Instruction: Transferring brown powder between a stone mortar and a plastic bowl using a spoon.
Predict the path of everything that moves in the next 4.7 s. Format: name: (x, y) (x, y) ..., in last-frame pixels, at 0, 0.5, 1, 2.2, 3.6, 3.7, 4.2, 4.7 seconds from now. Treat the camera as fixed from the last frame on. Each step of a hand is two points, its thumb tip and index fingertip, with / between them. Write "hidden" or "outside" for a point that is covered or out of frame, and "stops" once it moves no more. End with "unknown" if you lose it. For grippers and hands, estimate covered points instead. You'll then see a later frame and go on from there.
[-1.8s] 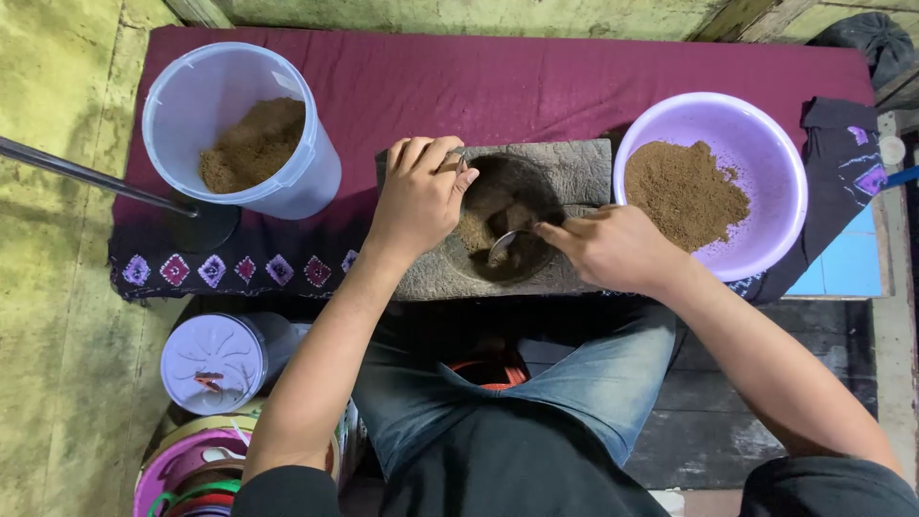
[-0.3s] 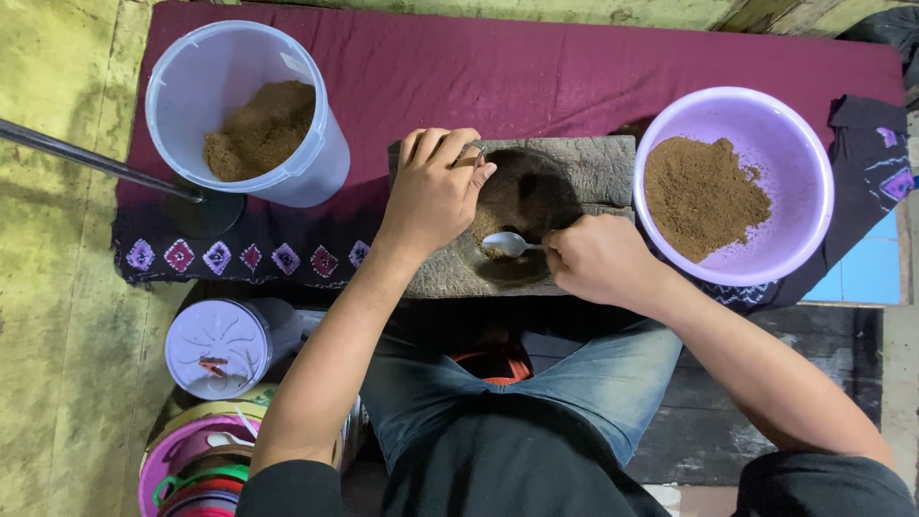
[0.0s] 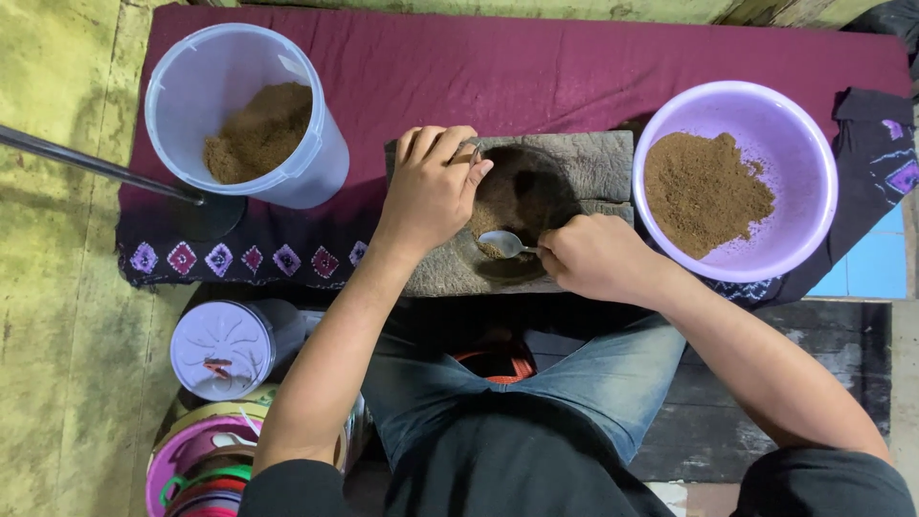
large metal spoon: (526, 248) (521, 259) (643, 202) (540, 183) (534, 181) (535, 185) (538, 184) (540, 193)
small metal spoon: (474, 148) (472, 148) (474, 150) (475, 161) (470, 217) (477, 204) (472, 213) (472, 217)
left hand: (491, 163)/(474, 165) (493, 162)/(472, 168) (491, 164)/(472, 169) (490, 163)/(471, 159) (472, 208)/(490, 199) (474, 207)/(495, 196) (471, 207)/(488, 201) (470, 212)/(489, 207)
right hand: (547, 258)/(561, 258) (540, 266)/(543, 257) (676, 220)/(666, 223) (536, 198)/(548, 195) (564, 190)/(538, 195) (569, 194)/(542, 200) (566, 191)/(545, 202) (564, 198)/(551, 209)

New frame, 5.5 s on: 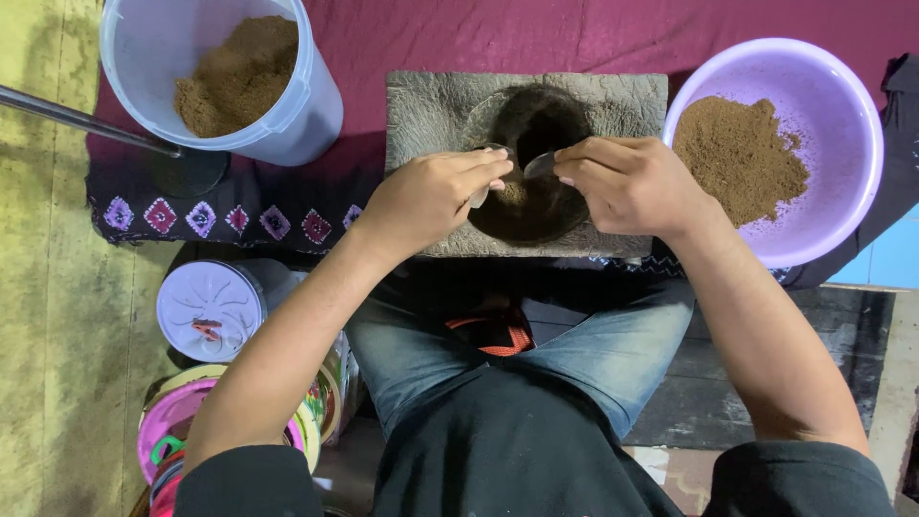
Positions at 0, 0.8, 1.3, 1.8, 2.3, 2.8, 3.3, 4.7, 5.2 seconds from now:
large metal spoon: (551, 161) (550, 128) (561, 133) (538, 158) (536, 163) (546, 169) (541, 163) (531, 170) (541, 169)
small metal spoon: (488, 175) (484, 182) (488, 183) (485, 162) (495, 110) (503, 88) stops
left hand: (480, 176)/(507, 171) (487, 180)/(508, 171) (484, 188)/(509, 181) (480, 168)/(488, 158) (511, 104)/(507, 105) (522, 102)/(500, 87) (517, 102)/(500, 82) stops
right hand: (576, 168)/(558, 171) (566, 149)/(557, 145) (581, 150)/(570, 152) (559, 169)/(551, 162) (567, 183)/(546, 172) (565, 198)/(564, 194) (554, 188)/(555, 181) (596, 195)/(574, 167) (609, 198)/(593, 181)

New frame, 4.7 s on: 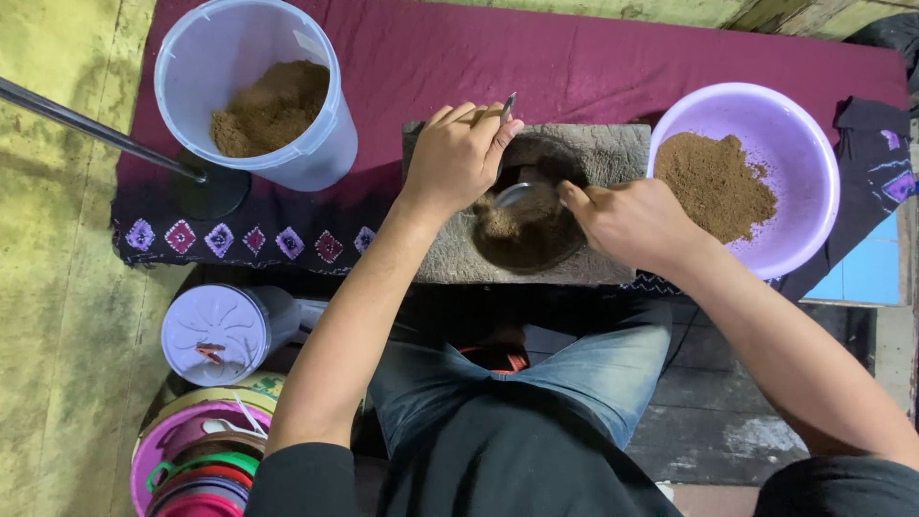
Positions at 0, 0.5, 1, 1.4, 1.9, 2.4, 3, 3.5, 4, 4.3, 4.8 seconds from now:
large metal spoon: (531, 188) (540, 187) (558, 180) (555, 203) (565, 213) (564, 216) (545, 235) (534, 240) (570, 225) (764, 164) (873, 108)
small metal spoon: (505, 115) (504, 114) (506, 115) (508, 115) (509, 112) (509, 117) (509, 116) (510, 112) (508, 117) (510, 133) (507, 136)
left hand: (518, 127)/(504, 114) (517, 125)/(501, 112) (516, 127)/(501, 115) (518, 127)/(502, 120) (517, 126)/(504, 115) (516, 131)/(507, 118) (518, 131)/(507, 117) (519, 126)/(507, 115) (525, 128)/(512, 128) stops
right hand: (589, 208)/(569, 185) (601, 210)/(586, 197) (605, 211)/(578, 176) (599, 238)/(575, 197) (604, 241)/(585, 207) (594, 247)/(592, 234) (567, 243)/(579, 247) (550, 248)/(550, 230) (583, 235)/(585, 221) (781, 174)/(787, 166) (888, 147)/(899, 132)

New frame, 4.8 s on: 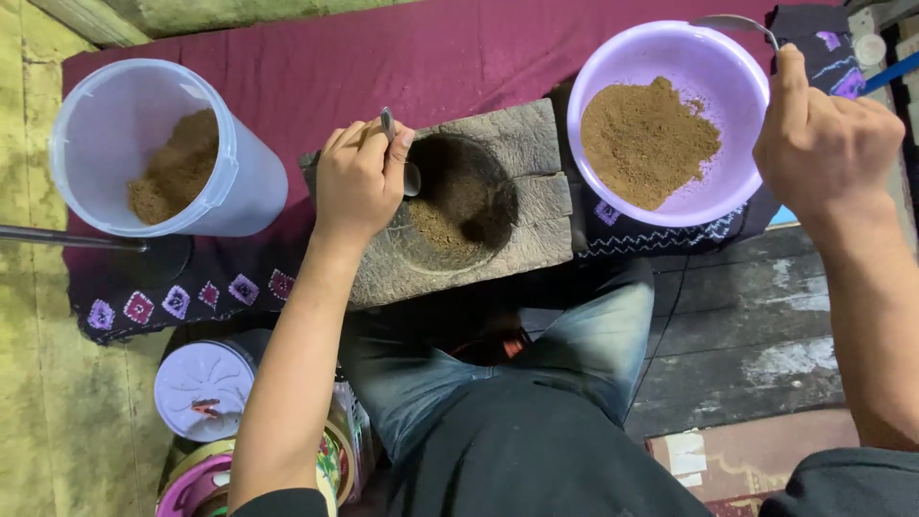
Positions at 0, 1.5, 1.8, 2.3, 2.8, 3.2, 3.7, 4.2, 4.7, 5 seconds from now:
large metal spoon: (758, 29) (440, 179) (446, 187) (464, 202) (464, 207) (447, 175) (459, 169) (439, 185) (474, 177) (486, 199)
small metal spoon: (395, 146) (386, 117) stops
left hand: (407, 134)/(405, 142) (392, 131)/(389, 123) stops
right hand: (782, 66)/(789, 47) (507, 188)/(464, 165) (503, 189)/(475, 172) (517, 199)/(480, 181) (524, 213)/(478, 191) (507, 198)/(466, 168) (507, 188)/(478, 158) (501, 192)/(459, 170) (522, 191)/(491, 165) (528, 211)/(505, 189)

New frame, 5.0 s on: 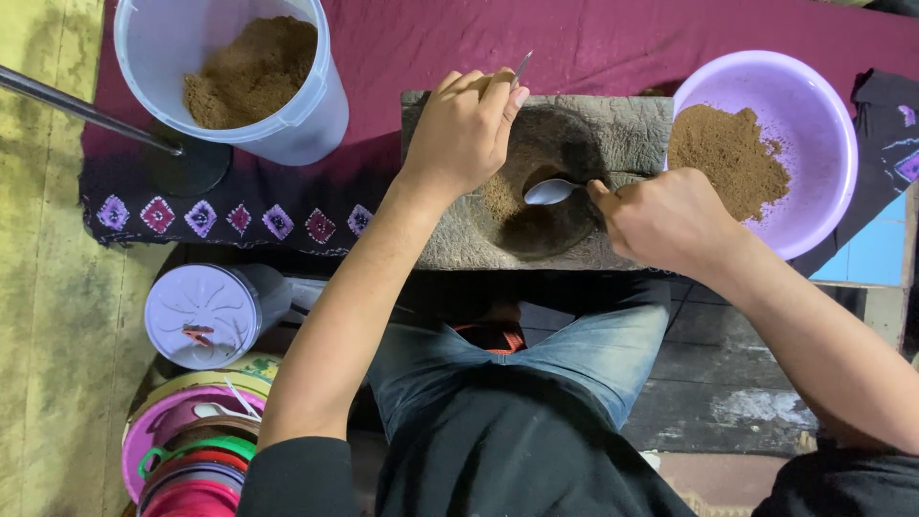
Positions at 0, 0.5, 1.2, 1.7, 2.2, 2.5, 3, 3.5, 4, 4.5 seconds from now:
large metal spoon: (573, 187) (573, 192) (554, 211) (545, 214) (543, 214) (535, 218) (685, 155) (839, 135) (858, 89) (566, 154)
small metal spoon: (518, 75) (519, 77) (520, 76) (518, 70) (518, 72) (519, 72) (519, 72) (511, 97) (511, 92) (513, 71)
right hand: (616, 210)/(594, 181) (614, 206)/(599, 186) (589, 211)/(586, 228) (575, 216)/(560, 212) (568, 215)/(558, 211) (563, 221)/(553, 207) (712, 171)/(708, 151) (843, 155)/(862, 154) (888, 135)/(884, 123) (592, 178)/(587, 150)

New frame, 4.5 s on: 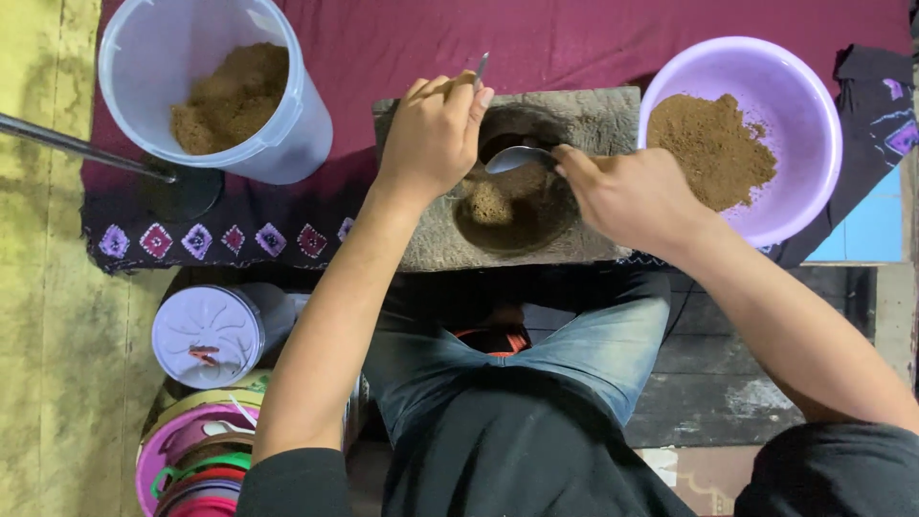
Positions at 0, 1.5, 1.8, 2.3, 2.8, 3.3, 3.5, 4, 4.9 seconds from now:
large metal spoon: (540, 152) (523, 153) (520, 176) (506, 160) (500, 164) (531, 150) (534, 161) (546, 173) (550, 188)
right hand: (566, 174)/(560, 147) (575, 173)/(549, 144) (592, 177)/(552, 161) (572, 181)/(540, 152) (562, 180)/(533, 152) (578, 169)/(556, 138) (593, 182)/(557, 152) (599, 191)/(569, 162) (600, 202)/(578, 181)

